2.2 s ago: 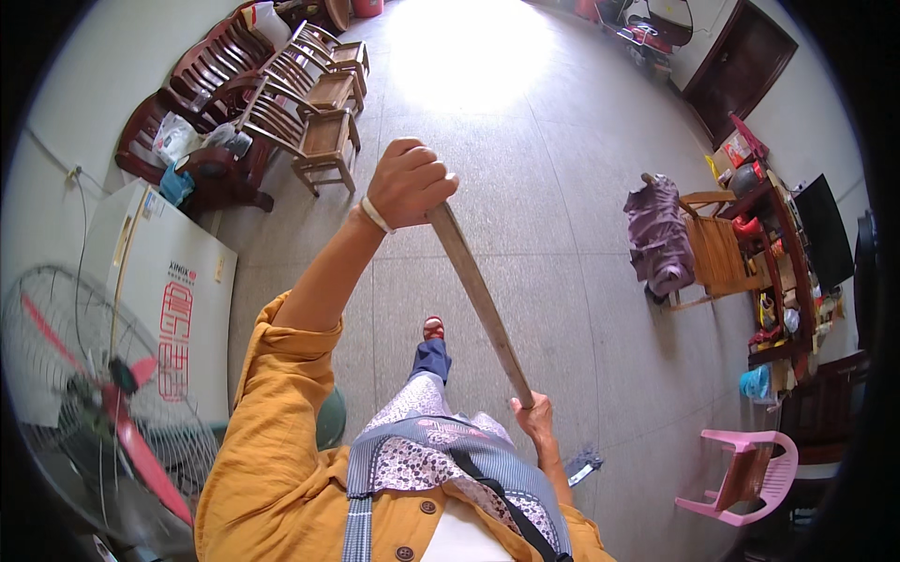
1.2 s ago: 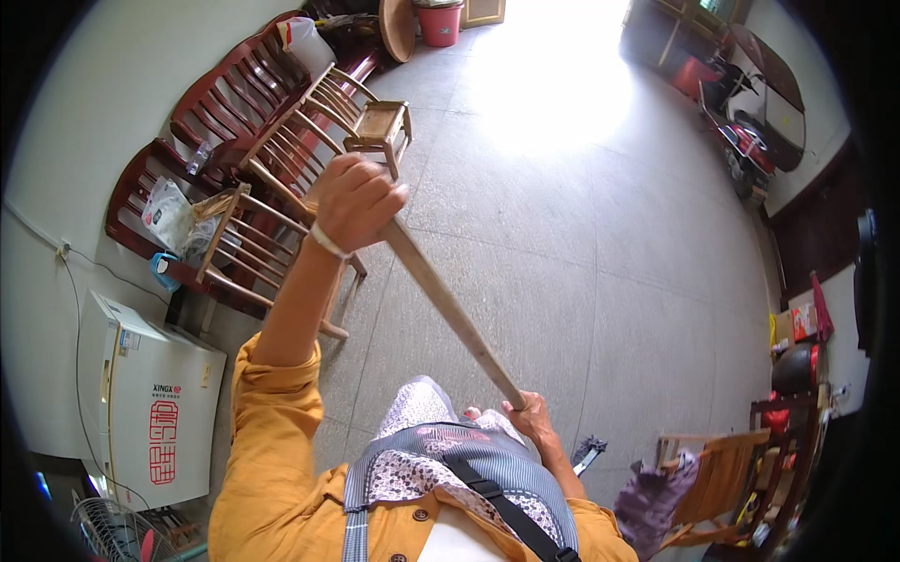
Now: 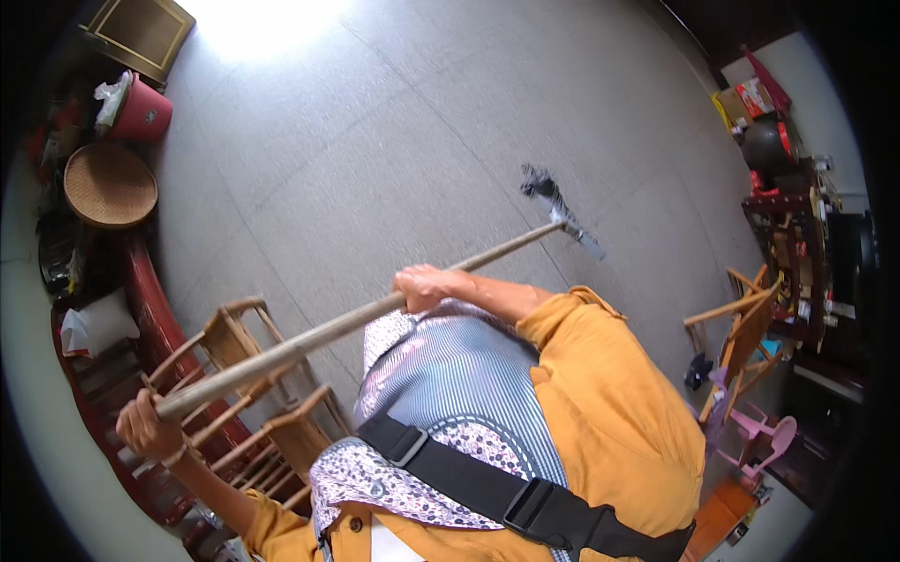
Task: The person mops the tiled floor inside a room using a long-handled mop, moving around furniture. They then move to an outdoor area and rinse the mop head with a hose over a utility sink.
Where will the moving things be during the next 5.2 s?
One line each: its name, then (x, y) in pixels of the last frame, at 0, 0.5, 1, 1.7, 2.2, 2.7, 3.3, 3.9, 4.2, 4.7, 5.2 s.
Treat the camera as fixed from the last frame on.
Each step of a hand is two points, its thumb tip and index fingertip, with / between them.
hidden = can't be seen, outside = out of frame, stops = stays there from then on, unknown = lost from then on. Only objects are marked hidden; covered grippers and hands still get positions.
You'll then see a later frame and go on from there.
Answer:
wooden-handled mop: (387, 305) (252, 103) (246, 8) outside outside outside outside outside outside outside outside
left hand: (142, 392)/(140, 389) (65, 144)/(66, 142) (120, 36)/(122, 34) outside outside outside outside outside outside outside outside
right hand: (405, 304)/(404, 299) (283, 120)/(282, 122) (258, 24)/(262, 26) outside outside outside outside outside outside outside outside

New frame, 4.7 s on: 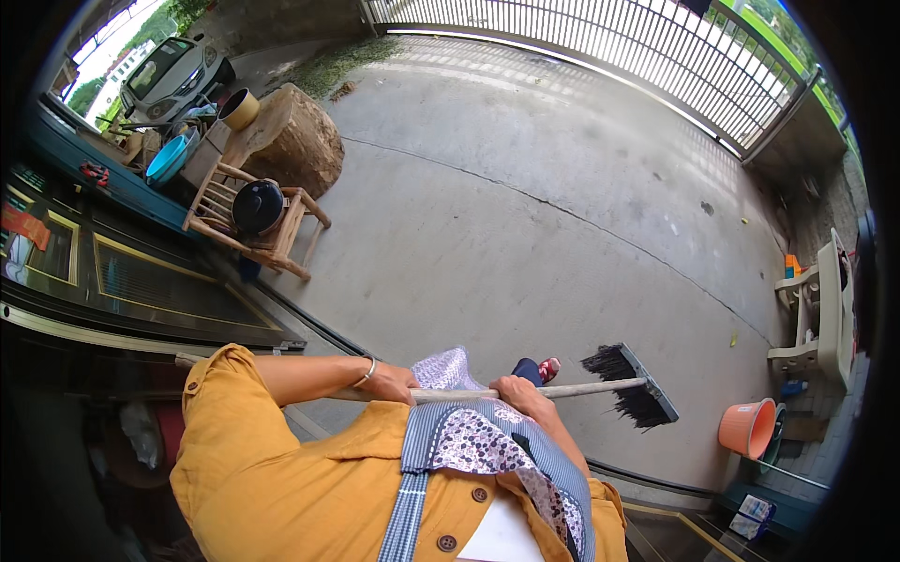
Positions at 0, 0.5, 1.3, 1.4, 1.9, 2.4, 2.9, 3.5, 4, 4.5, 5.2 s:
wooden-handled mop: (478, 395) (663, 312) (722, 289) (729, 289) (775, 292) (776, 255) (778, 231) (788, 239) (791, 241) (786, 235) (794, 243)
left hand: (413, 411)/(410, 407) (545, 333)/(543, 341) (653, 204)/(651, 214) (672, 204)/(669, 213) (744, 227)/(739, 231) (755, 220)/(750, 222) (766, 207)/(763, 207) (789, 233)/(787, 230) (788, 238)/(787, 235) (786, 232)/(784, 230) (792, 238)/(792, 236)
right hand: (498, 390)/(497, 393) (590, 318)/(589, 319) (683, 252)/(680, 253) (693, 253)/(689, 254) (752, 267)/(751, 263) (774, 279)/(773, 277) (794, 284)/(792, 285) (806, 287)/(803, 286) (813, 277)/(811, 276) (836, 260)/(834, 261) unknown

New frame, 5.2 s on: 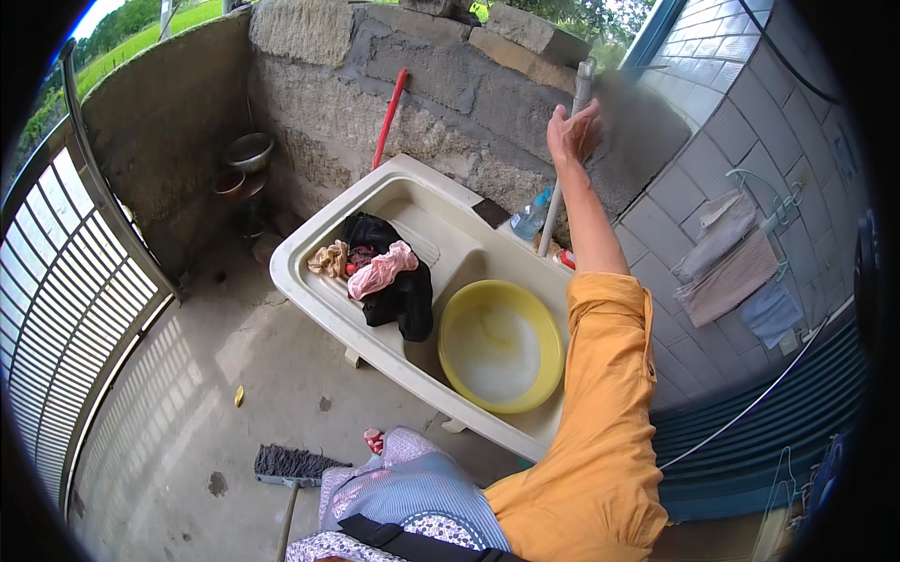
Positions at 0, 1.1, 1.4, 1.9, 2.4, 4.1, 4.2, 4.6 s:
wooden-handled mop: (291, 503) (290, 504) (289, 505) (288, 510) (291, 505) (288, 525) (288, 526) (293, 513)
gray corrugated hose: (561, 180) (519, 154) (489, 128) (470, 106) (465, 90) (485, 89) stops
left hand: (285, 552)/(280, 557) outside outside outside stops
right hand: (564, 109)/(596, 104) (572, 78)/(574, 85) (575, 75)/(580, 83) (577, 75)/(577, 84) (579, 69)/(574, 78) (603, 115)/(604, 123) (605, 116)/(605, 124) (622, 109)/(604, 112)

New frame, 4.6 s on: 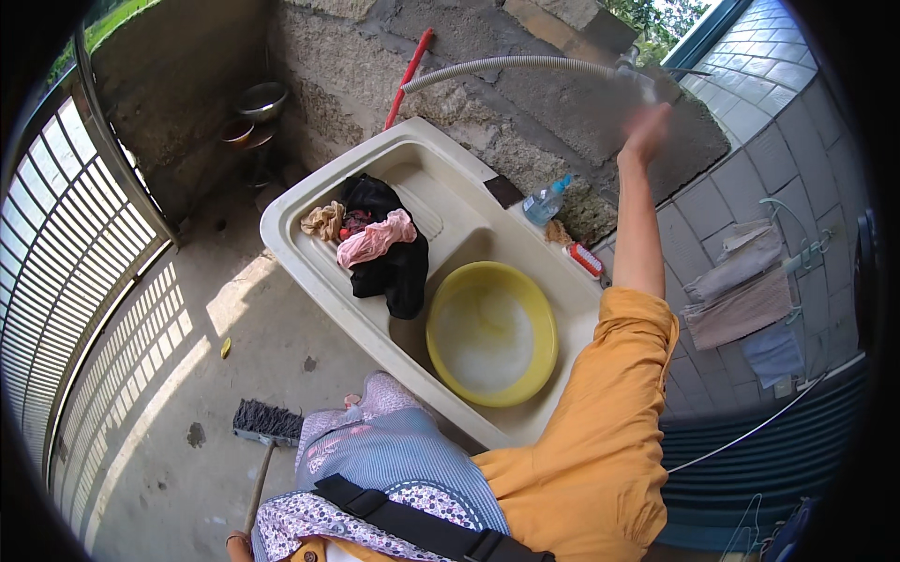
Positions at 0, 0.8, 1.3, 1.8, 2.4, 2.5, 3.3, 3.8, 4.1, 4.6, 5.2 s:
wooden-handled mop: (263, 475) (260, 492) (261, 453) (250, 376) (248, 350) (244, 346) (247, 328) (247, 335) (251, 335) (238, 325) (259, 338)
gray corrugated hose: (517, 60) (517, 60) (517, 60) (517, 60) (518, 50) (518, 44) (536, 40) (542, 41) (537, 38) (531, 32) (535, 27)
left hand: (253, 545)/(251, 550) (272, 537)/(270, 543) (286, 509)/(277, 513) (269, 429)/(260, 433) (258, 396)/(252, 400) (254, 387)/(248, 391) (255, 385)/(253, 392) (251, 389)/(253, 396) (259, 396)/(260, 398) (247, 375)/(250, 381) (271, 393)/(272, 398)
right hand: (667, 107)/(645, 107) (660, 94)/(649, 92) (659, 92)/(651, 87) (654, 101)/(648, 95) (510, 48)/(504, 50) (516, 45)/(511, 47) (532, 42)/(527, 43) (539, 42)/(534, 43) (536, 41)/(530, 42) (531, 35)/(526, 36) (536, 29)/(532, 30)

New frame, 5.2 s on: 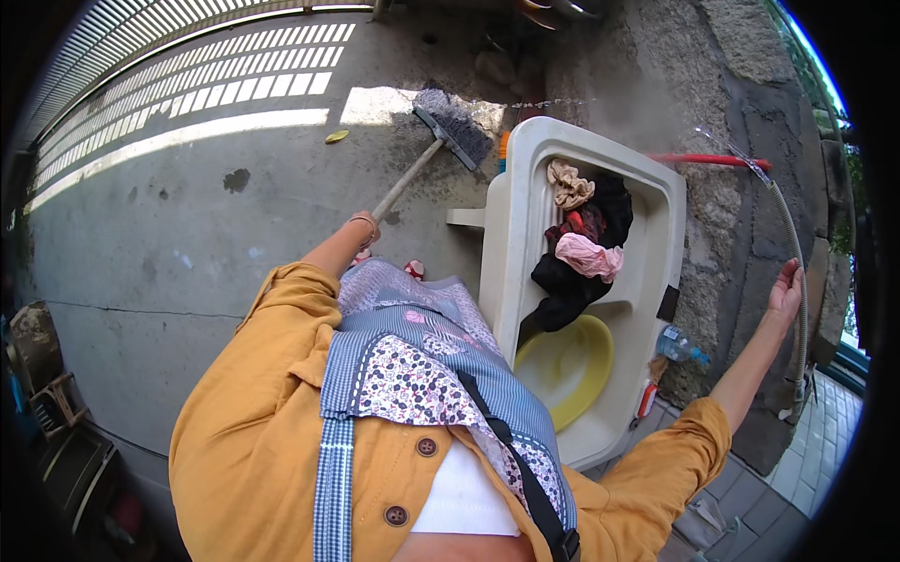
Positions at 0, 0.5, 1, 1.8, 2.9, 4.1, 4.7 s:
wooden-handled mop: (401, 185) (400, 185) (400, 185) (398, 185) (403, 206) stops
gray corrugated hose: (800, 264) (805, 268) (813, 273) stops
left hand: (366, 238)/(363, 243) (364, 239)/(361, 243) (364, 239)/(362, 245) (362, 239)/(359, 242) (365, 254)/(362, 260) (405, 232)/(391, 234) (399, 243)/(384, 240)
right hand: (800, 269)/(798, 265) (805, 275)/(804, 270) (812, 281)/(811, 275) (816, 283)/(816, 278) stops

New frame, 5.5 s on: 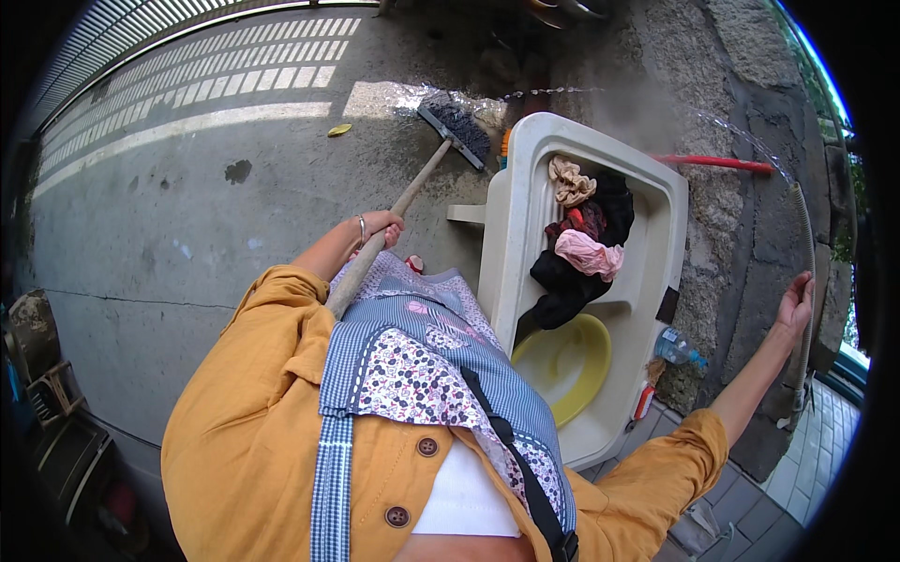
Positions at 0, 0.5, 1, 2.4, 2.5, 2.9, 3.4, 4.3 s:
wooden-handled mop: (407, 196) (407, 197) (415, 189) (403, 191) (407, 185) (414, 178) (401, 193) (404, 188)
right hand: (810, 282)/(811, 276) (810, 280)/(810, 275) (808, 282)/(807, 276) (805, 276)/(803, 271) (805, 278)/(804, 272) (807, 272)/(804, 266) stops

